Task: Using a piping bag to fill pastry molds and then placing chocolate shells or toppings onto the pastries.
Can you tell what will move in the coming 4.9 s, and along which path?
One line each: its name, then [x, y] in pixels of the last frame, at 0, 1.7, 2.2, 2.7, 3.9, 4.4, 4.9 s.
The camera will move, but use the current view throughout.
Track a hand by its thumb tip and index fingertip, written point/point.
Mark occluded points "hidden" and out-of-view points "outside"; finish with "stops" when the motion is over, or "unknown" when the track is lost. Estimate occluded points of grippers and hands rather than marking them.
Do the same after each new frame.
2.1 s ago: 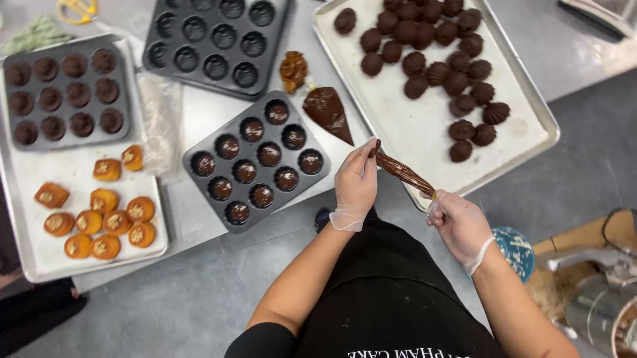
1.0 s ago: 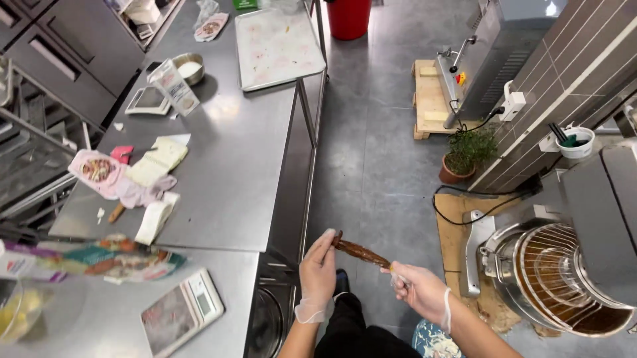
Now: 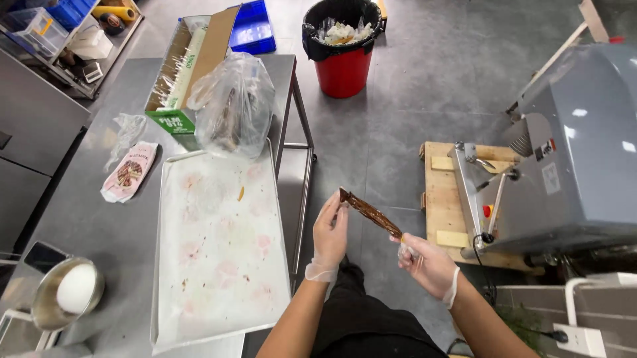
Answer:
right hand: [407, 233]/[392, 240] [285, 294]/[300, 291] outside outside outside outside unknown

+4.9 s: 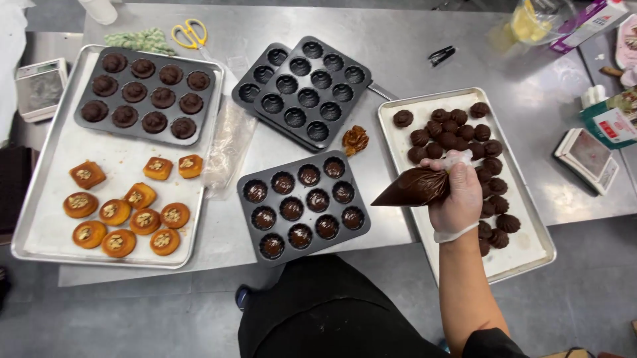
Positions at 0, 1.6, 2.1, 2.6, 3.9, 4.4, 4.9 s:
full chocolate piping bag: [418, 187] hidden [149, 341] [197, 327] hidden hidden [272, 301]
yellow-handled scissors: [195, 41] [208, 50] [277, 116] [396, 231] [429, 237] stops
right hand: [464, 163]/[448, 158] [217, 51]/[227, 50] unknown

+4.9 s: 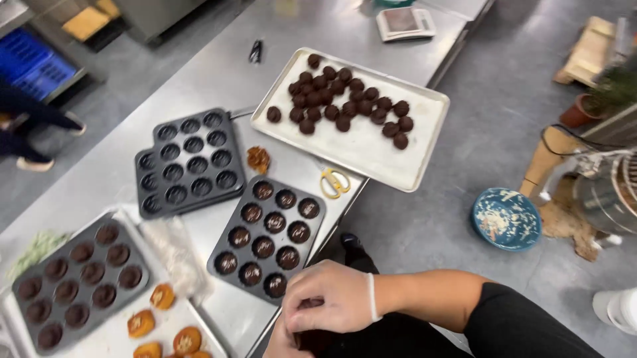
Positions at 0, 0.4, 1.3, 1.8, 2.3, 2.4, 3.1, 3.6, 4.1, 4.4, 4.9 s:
full chocolate piping bag: [311, 336] [322, 332] [297, 340] [304, 351] outside outside [340, 300] [376, 257] [372, 258] [376, 265] [364, 247]
yellow-handled scissors: [330, 178] [341, 181] [358, 203] [327, 291] [316, 303] [316, 302] [372, 253] [396, 219] [376, 208] [351, 203] [346, 202]
left hand: outside/[321, 328] [317, 351]/[318, 303] [281, 352]/[307, 312] outside/[314, 320] outside/[307, 329] outside/[307, 328] [326, 302]/[346, 281] [368, 259]/[378, 251] [365, 263]/[369, 250] [371, 271]/[372, 252] [362, 256]/[365, 240]
right hand: [293, 317]/[295, 316] [352, 189]/[356, 182] [364, 224]/[357, 213] [362, 317]/[329, 278] [348, 315]/[318, 287] [348, 313]/[319, 287] [395, 264]/[373, 246] [411, 227]/[398, 218] [383, 215]/[382, 207] [358, 214]/[367, 201] [367, 236]/[353, 228]

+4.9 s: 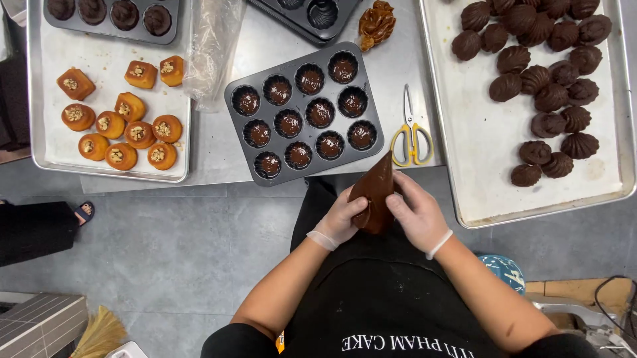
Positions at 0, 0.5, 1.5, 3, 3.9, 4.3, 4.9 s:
full chocolate piping bag: [374, 196] [359, 170] [371, 162] [373, 163] [375, 162] [375, 161] [374, 156]
left hand: [364, 202]/[383, 187] [358, 177]/[367, 178] [375, 164]/[381, 173] [379, 165]/[386, 173] [380, 167]/[386, 176] [379, 168]/[385, 175] [380, 171]/[380, 165]
right hand: [389, 196]/[386, 170] [362, 158]/[364, 151] [374, 143]/[370, 148] [375, 143]/[369, 148] [377, 143]/[371, 148] [377, 144]/[371, 147] [378, 145]/[368, 143]

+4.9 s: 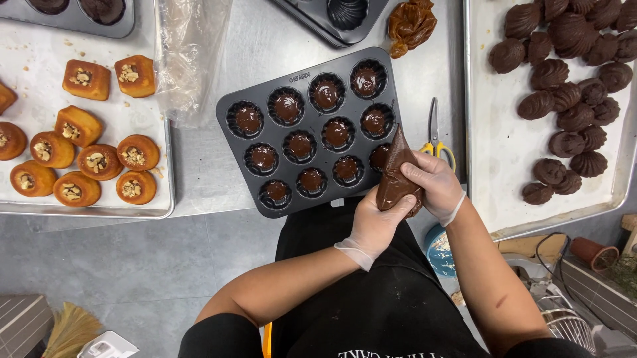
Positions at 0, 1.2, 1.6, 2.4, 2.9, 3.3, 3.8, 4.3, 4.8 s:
full chocolate piping bag: [400, 177] [429, 166] [467, 155] [475, 124] [456, 101] [444, 89] [438, 78] [435, 74] [442, 71]
left hand: [410, 199]/[408, 189] [434, 183]/[434, 142] [465, 173]/[470, 130] [471, 143]/[472, 107] [456, 115]/[455, 86] [451, 99]/[447, 73] [433, 94]/[429, 59] [425, 88]/[428, 63] [426, 103]/[428, 80]
right hand: [406, 165]/[391, 159] [461, 169]/[447, 146] [514, 153]/[512, 142] [527, 115]/[527, 111] [501, 92]/[509, 84] [477, 80]/[484, 78] [453, 75]/[455, 73] [448, 81]/[447, 74] [459, 83]/[462, 68]

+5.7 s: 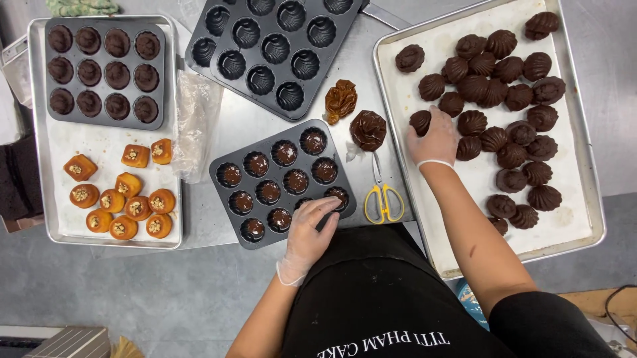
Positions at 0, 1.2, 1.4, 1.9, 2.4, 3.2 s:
shell-shaped chocolate madeleine: [421, 122] [258, 231] [243, 236] [233, 256] [250, 229] [228, 208]
left hand: [337, 215]/[338, 202] [255, 218]/[281, 205] [236, 230]/[256, 212] [191, 239]/[216, 228] [214, 231]/[224, 222] [223, 217]/[223, 203]
right hand: [410, 129]/[435, 105] [269, 245]/[276, 219] [259, 249]/[271, 221] [256, 268]/[242, 245] [261, 237]/[270, 219] [232, 210]/[252, 197]

